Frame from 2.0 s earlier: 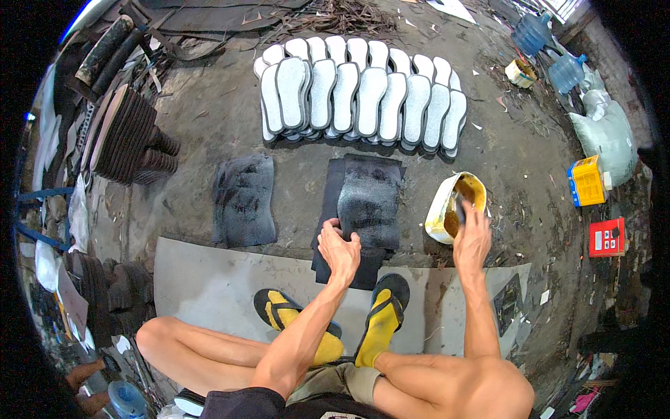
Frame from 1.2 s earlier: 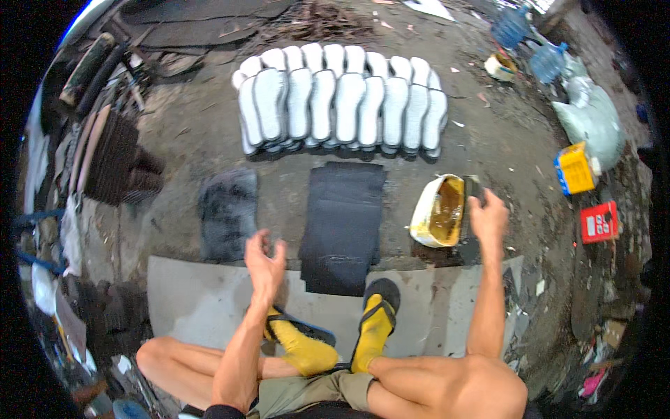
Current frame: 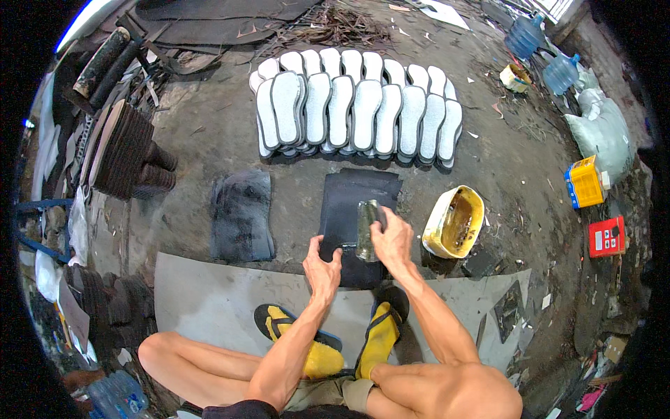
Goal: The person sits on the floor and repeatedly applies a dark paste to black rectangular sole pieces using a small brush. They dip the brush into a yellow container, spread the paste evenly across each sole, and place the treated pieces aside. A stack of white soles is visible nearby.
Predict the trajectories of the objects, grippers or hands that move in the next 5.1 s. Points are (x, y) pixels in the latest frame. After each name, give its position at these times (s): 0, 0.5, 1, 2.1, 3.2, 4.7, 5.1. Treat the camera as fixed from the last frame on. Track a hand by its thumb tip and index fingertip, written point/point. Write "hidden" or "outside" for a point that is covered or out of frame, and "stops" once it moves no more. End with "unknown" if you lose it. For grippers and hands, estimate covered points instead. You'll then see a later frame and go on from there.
flat dark glue spreader brush: (370, 228) (337, 202) (363, 209) (362, 236) (373, 259) (477, 220) (495, 229)
black rectangular sole sheet: (351, 222) (352, 231) (349, 240) (358, 219) (367, 218) (242, 215) (242, 215)
left hand: (339, 250)/(324, 236) (339, 249)/(323, 237) (344, 276)/(335, 278) (343, 253)/(325, 249) (335, 248)/(326, 238) (281, 239)/(265, 227) (347, 253)/(319, 230)
right hand: (377, 218)/(381, 203) (350, 207)/(337, 197) (376, 210)/(360, 200) (375, 245)/(366, 234) (390, 261)/(383, 248) (474, 212)/(484, 201) (491, 223)/(491, 222)

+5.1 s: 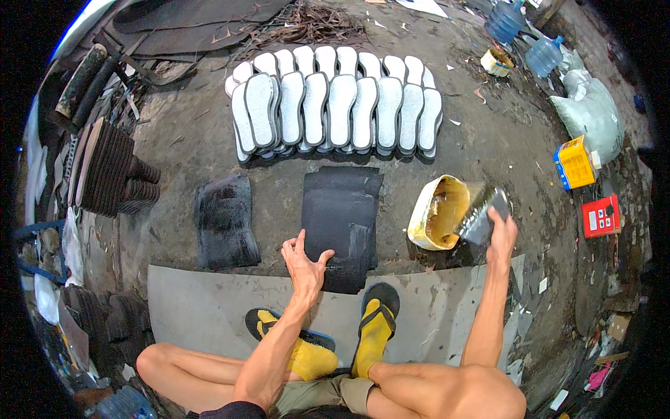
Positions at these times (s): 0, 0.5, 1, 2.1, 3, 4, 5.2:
flat dark glue spreader brush: (483, 217) (341, 216) (297, 243) (328, 223) (348, 210) (424, 203) (375, 209)
black rectangular sole sheet: (338, 230) (333, 230) (338, 231) (334, 241) (342, 218) (350, 215) (227, 224)
left hand: (332, 252)/(302, 231) (322, 249)/(309, 237) (323, 249)/(313, 242) (337, 277)/(330, 285) (322, 259)/(313, 253) (334, 244)/(314, 232) (325, 257)/(311, 239)
right hand: (479, 211)/(479, 210) (347, 216)/(354, 200) (314, 239)/(301, 233) (349, 218)/(334, 209) (356, 219)/(349, 207) (422, 199)/(421, 186) (375, 214)/(380, 205)

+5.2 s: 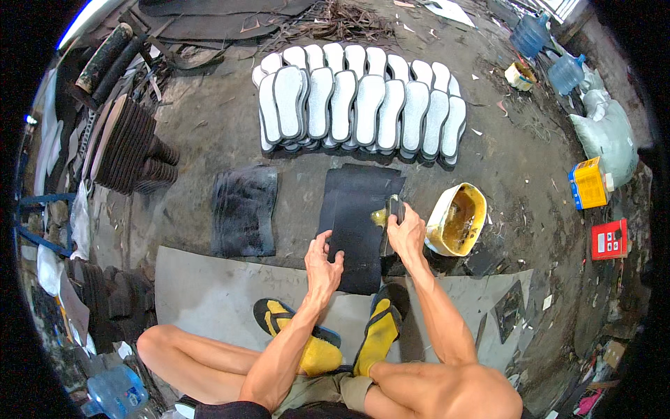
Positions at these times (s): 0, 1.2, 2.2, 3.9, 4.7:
flat dark glue spreader brush: (394, 211) (368, 233) (355, 245) (457, 253) (414, 233)
black rectangular sole sheet: (354, 230) (352, 242) (357, 218) (322, 204) (243, 208)
left hand: (340, 253)/(328, 234) (340, 276)/(338, 276) (337, 248)/(323, 243) (308, 226)/(304, 212) (232, 228)/(219, 211)
right hand: (394, 215)/(398, 207) (389, 239)/(374, 227) (375, 258)/(366, 248) (459, 257)/(456, 242) (417, 237)/(421, 222)

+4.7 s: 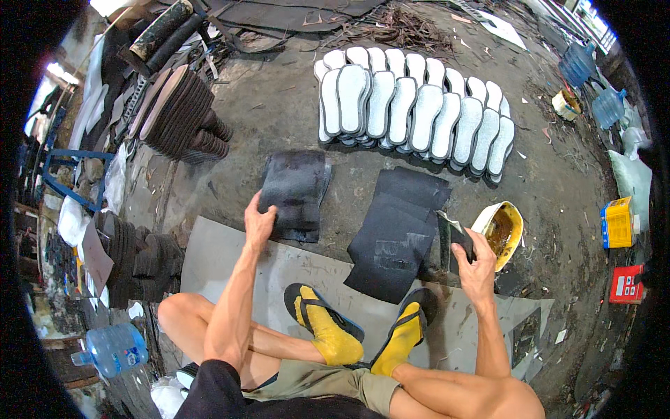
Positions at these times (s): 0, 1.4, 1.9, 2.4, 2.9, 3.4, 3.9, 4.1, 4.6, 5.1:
flat dark glue spreader brush: (455, 241) (522, 174) (413, 226) (392, 203) (393, 215) (418, 205) (414, 219) (412, 204) (389, 208) (382, 246)
black rectangular sole sheet: (393, 246) (398, 233) (394, 230) (396, 231) (390, 234) (395, 233) (397, 227) (404, 215) (406, 218) (414, 215)
left hand: (277, 210)/(266, 192) (374, 266)/(360, 252) (378, 260)/(368, 233) (382, 253)/(372, 245) (379, 270)/(371, 267) (382, 269)/(372, 273) (387, 258)/(381, 261) (395, 244)/(385, 241) (383, 250)/(376, 245) (373, 250)/(368, 240)
right hand: (458, 245)/(463, 231) (526, 186)/(521, 167) (423, 220)/(427, 206) (400, 211)/(388, 199) (412, 215)/(394, 209) (425, 215)/(419, 199) (427, 226)/(420, 212) (423, 208)/(416, 195) (401, 222)/(391, 214) (395, 250)/(389, 241)

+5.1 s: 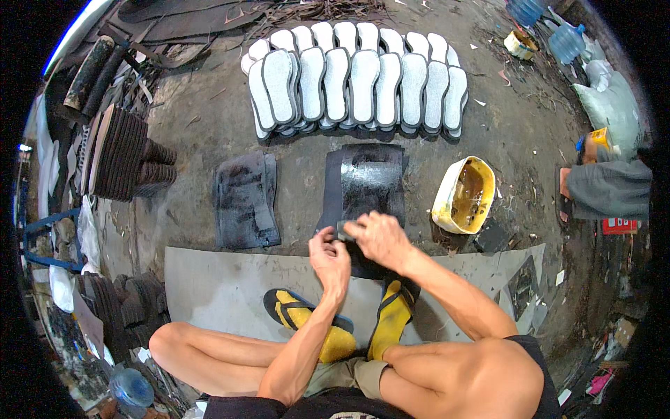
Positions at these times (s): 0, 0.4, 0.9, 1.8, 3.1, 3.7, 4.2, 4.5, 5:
flat dark glue spreader brush: (347, 231) (472, 189) (397, 198) (494, 198) (382, 213) (343, 207) (374, 222) (346, 211) (371, 179)
black rectangular sole sheet: (373, 192) (374, 187) (359, 186) (246, 200) stops
black rectangular sole sheet: hidden hidden (359, 256) (359, 256) (357, 224) (356, 230) (360, 228) (361, 227) (359, 199)
left hand: (339, 237)/(332, 228) (359, 219)/(342, 208) (336, 202)/(327, 189) (266, 216)/(252, 207) (345, 239)/(332, 223) (345, 255)/(340, 257) (358, 266)/(347, 271) (358, 261)/(349, 270) (359, 227)/(355, 244)
right hand: (362, 232)/(353, 224) (473, 191)/(479, 170) (417, 228)/(407, 201) (495, 186)/(504, 173) (388, 204)/(390, 188) (360, 219)/(345, 210) (395, 220)/(377, 211) (371, 215)/(356, 209) (384, 173)/(374, 163)

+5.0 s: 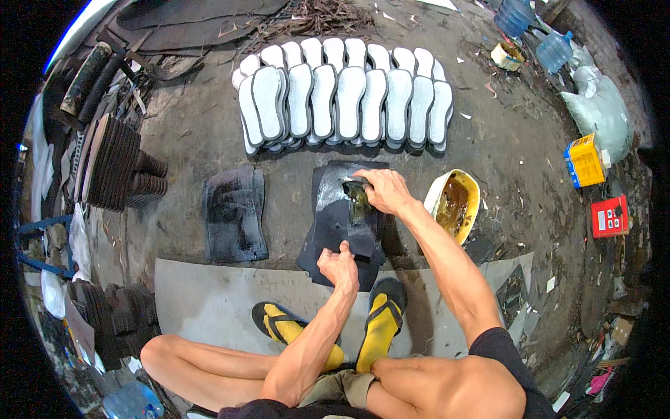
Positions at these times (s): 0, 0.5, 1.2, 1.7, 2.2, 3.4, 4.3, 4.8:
flat dark glue spreader brush: (357, 194) (358, 220) (336, 266) (449, 235) (355, 264) (359, 240) (453, 194) (432, 255)
black rectangular sole sheet: (344, 214) (347, 213) (360, 211) (360, 211) (351, 207) (234, 214) stops
black rectangular sole sheet: hidden hidden hidden hidden (329, 268) (343, 221) (352, 212) (350, 214)
left hand: (345, 242)/(341, 258) (332, 250)/(329, 254) (314, 257)/(313, 253) (345, 243)/(331, 234) (325, 222)/(317, 214) (328, 242)/(306, 235) (333, 226)/(316, 214) (338, 232)/(321, 219)
right hand: (369, 188)/(359, 178) (372, 226)/(362, 217) (353, 268)/(339, 259) (452, 250)/(452, 228) (373, 271)/(353, 259) (366, 229)/(364, 220) (459, 195)/(465, 186) (435, 242)/(431, 231)

